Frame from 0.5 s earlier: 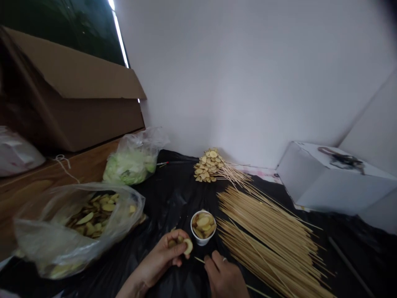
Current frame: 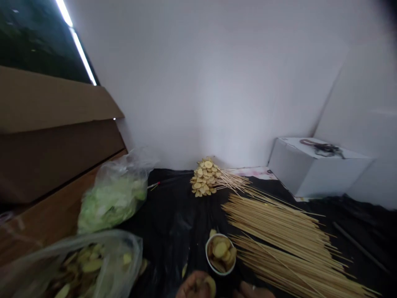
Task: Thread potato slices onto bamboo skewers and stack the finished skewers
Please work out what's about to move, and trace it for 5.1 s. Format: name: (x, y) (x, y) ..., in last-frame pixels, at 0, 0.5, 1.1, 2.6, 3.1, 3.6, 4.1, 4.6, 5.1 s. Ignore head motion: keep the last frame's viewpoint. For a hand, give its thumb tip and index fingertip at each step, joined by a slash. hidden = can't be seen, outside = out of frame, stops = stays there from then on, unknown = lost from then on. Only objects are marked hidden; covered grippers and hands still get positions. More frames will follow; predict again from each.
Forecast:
bamboo skewer: outside outside outside outside outside outside (262, 275) hidden hidden
white paper cup of potato slices: (221, 254) (221, 254) (221, 254) (221, 254) (221, 254) (221, 254) (221, 252) (221, 255) (203, 218)
round potato slice: (210, 286) (212, 290) (211, 296) (211, 289) outside (220, 288) (209, 277) (211, 280) outside
left hand: (209, 279)/(209, 286) (213, 296)/(213, 287) (211, 295)/(209, 284) (212, 288)/(208, 277) outside (221, 294)/(218, 279) (210, 277)/(210, 267) (213, 282)/(210, 272) outside

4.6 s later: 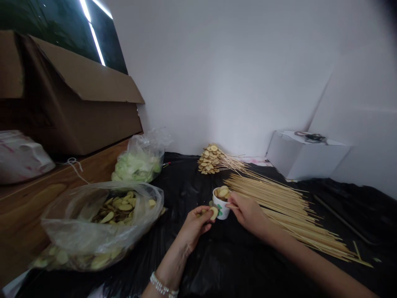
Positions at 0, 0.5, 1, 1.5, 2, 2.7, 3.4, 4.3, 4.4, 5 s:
white paper cup of potato slices: (221, 203) (208, 183) stops
round potato slice: (214, 213) (221, 233) (221, 230) (220, 230) (216, 195) (210, 194) (212, 195) (214, 196) stops
left hand: (216, 211)/(213, 211) (223, 230)/(220, 229) (223, 229)/(220, 228) (222, 228)/(219, 227) (218, 193)/(214, 193) (211, 193)/(210, 193) (213, 194)/(211, 193) (216, 196)/(213, 194) stops
right hand: (228, 204)/(229, 206) (212, 184)/(211, 183) (214, 197)/(218, 196) (218, 213)/(220, 210) (228, 201)/(226, 203) (227, 206)/(220, 198) (228, 205)/(221, 198) (226, 206)/(220, 200) (226, 205)/(221, 201) (228, 204)/(226, 211)

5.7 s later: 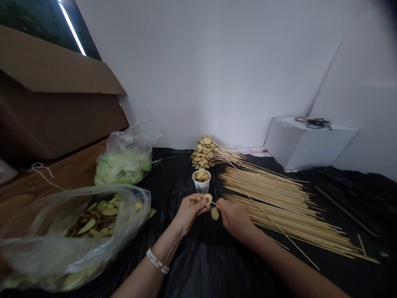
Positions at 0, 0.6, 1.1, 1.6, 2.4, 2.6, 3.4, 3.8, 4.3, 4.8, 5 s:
bamboo skewer: (245, 222) (238, 212) (240, 214) (238, 212) (229, 208) (229, 209) (242, 210) (238, 207) (231, 206) (231, 209) (231, 209)
round potato slice: (208, 199) (204, 195) (206, 198) (205, 196) (205, 197) (206, 198) (218, 190) (217, 191) (214, 195) (213, 197) (213, 198)
oval yellow potato slice: (215, 214) (215, 214) (215, 214) (215, 214) (215, 214) (215, 214) (216, 213) (208, 200) (186, 201) (185, 201) hidden
left hand: (210, 199)/(208, 197) (206, 196)/(204, 194) (209, 198)/(208, 197) (207, 196)/(206, 196) (209, 197)/(206, 197) (211, 200)/(208, 199) (217, 219)/(218, 207) (209, 196)/(206, 196) (188, 186)/(188, 183) (190, 186)/(189, 183) (192, 185)/(190, 183)
right hand: (220, 205)/(218, 210) (220, 204)/(220, 209) (221, 205)/(220, 211) (219, 203)/(219, 209) (218, 203)/(217, 208) (220, 206)/(218, 211) (225, 195)/(223, 199) (224, 196)/(221, 200) (222, 200)/(218, 203) (221, 203)/(217, 204) (221, 204)/(218, 206)

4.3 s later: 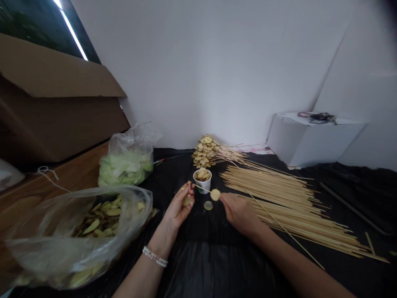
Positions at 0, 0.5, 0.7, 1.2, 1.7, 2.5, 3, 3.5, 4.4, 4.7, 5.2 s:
bamboo skewer: (232, 205) (232, 208) (233, 209) (233, 211) (233, 212) (234, 212) (234, 213) (236, 212) (231, 213) (229, 210) (231, 205)
pale potato slice: (189, 185) (191, 185) (191, 186) (194, 188) (195, 189) (196, 190) (196, 190) (198, 191) (205, 194) (205, 193) (207, 190)
left hand: (189, 187)/(189, 184) (191, 186)/(190, 183) (193, 185)/(191, 184) (197, 188)/(194, 186) (198, 189)/(196, 190) (201, 191)/(200, 191) (200, 189)/(200, 192) (202, 191)/(202, 194) (210, 194)/(208, 202) (208, 193)/(207, 199) (195, 186)/(202, 189)
right hand: (223, 200)/(219, 203) (223, 203)/(219, 203) (222, 204)/(220, 205) (222, 205)/(220, 209) (221, 205)/(220, 211) (222, 207)/(220, 212) (225, 208)/(220, 208) (225, 210)/(220, 211) (217, 204)/(218, 214) (218, 202)/(216, 210) (222, 201)/(217, 203)

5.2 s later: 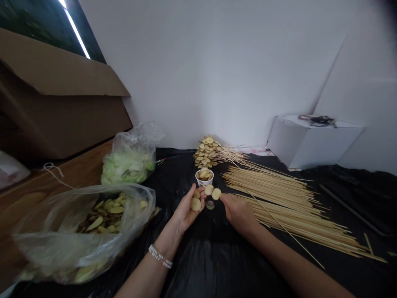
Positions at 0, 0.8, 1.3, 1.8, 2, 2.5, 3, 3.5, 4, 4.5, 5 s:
bamboo skewer: (233, 204) (232, 208) (233, 207) (232, 210) (233, 210) (234, 209) (234, 212) (234, 213) (235, 213) (240, 202) (236, 205)
round potato slice: (216, 194) (215, 197) (215, 198) (215, 199) (216, 200) (217, 199) (217, 202) (216, 202) (218, 203) (223, 191) (220, 193)
pale potato slice: (209, 190) (207, 193) (208, 195) (208, 196) (208, 197) (209, 196) (209, 198) (209, 198) (210, 199) (216, 185) (212, 188)
small potato slice: (197, 195) (193, 187) (193, 186) (193, 186) (195, 187) (196, 188) (198, 189) (200, 191) (201, 192) (209, 180) (205, 183)
left hand: (198, 185)/(205, 188) (195, 186)/(195, 183) (194, 186)/(194, 183) (196, 186)/(195, 185) (198, 188)/(197, 186) (200, 188)/(199, 190) (201, 190)/(201, 191) (203, 191)/(203, 193) (207, 193)/(206, 197) (206, 192)/(206, 195) (212, 210)/(211, 206)
right hand: (224, 201)/(219, 203) (222, 203)/(218, 204) (223, 203)/(220, 206) (223, 205)/(220, 208) (222, 205)/(220, 210) (224, 205)/(221, 210) (223, 205)/(223, 212) (222, 205)/(223, 214) (223, 207)/(223, 216) (227, 195)/(228, 205) (225, 198)/(224, 206)

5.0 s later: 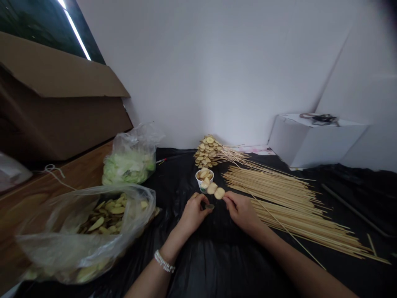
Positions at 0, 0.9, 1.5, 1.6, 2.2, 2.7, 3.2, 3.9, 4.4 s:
round potato slice: (220, 193) (216, 200) stops
pale potato slice: (212, 188) (209, 196) stops
small potato slice: (205, 183) (202, 191) stops
thin translucent potato slice: (210, 206) (195, 187) (196, 189) stops
left hand: (212, 210)/(211, 206) (196, 187)/(195, 186) (199, 189)/(195, 183) (198, 188)/(195, 184) (197, 188)/(195, 187) (200, 189)/(196, 183) (201, 191)/(197, 185) (198, 188)/(195, 189) (201, 190)/(196, 186)

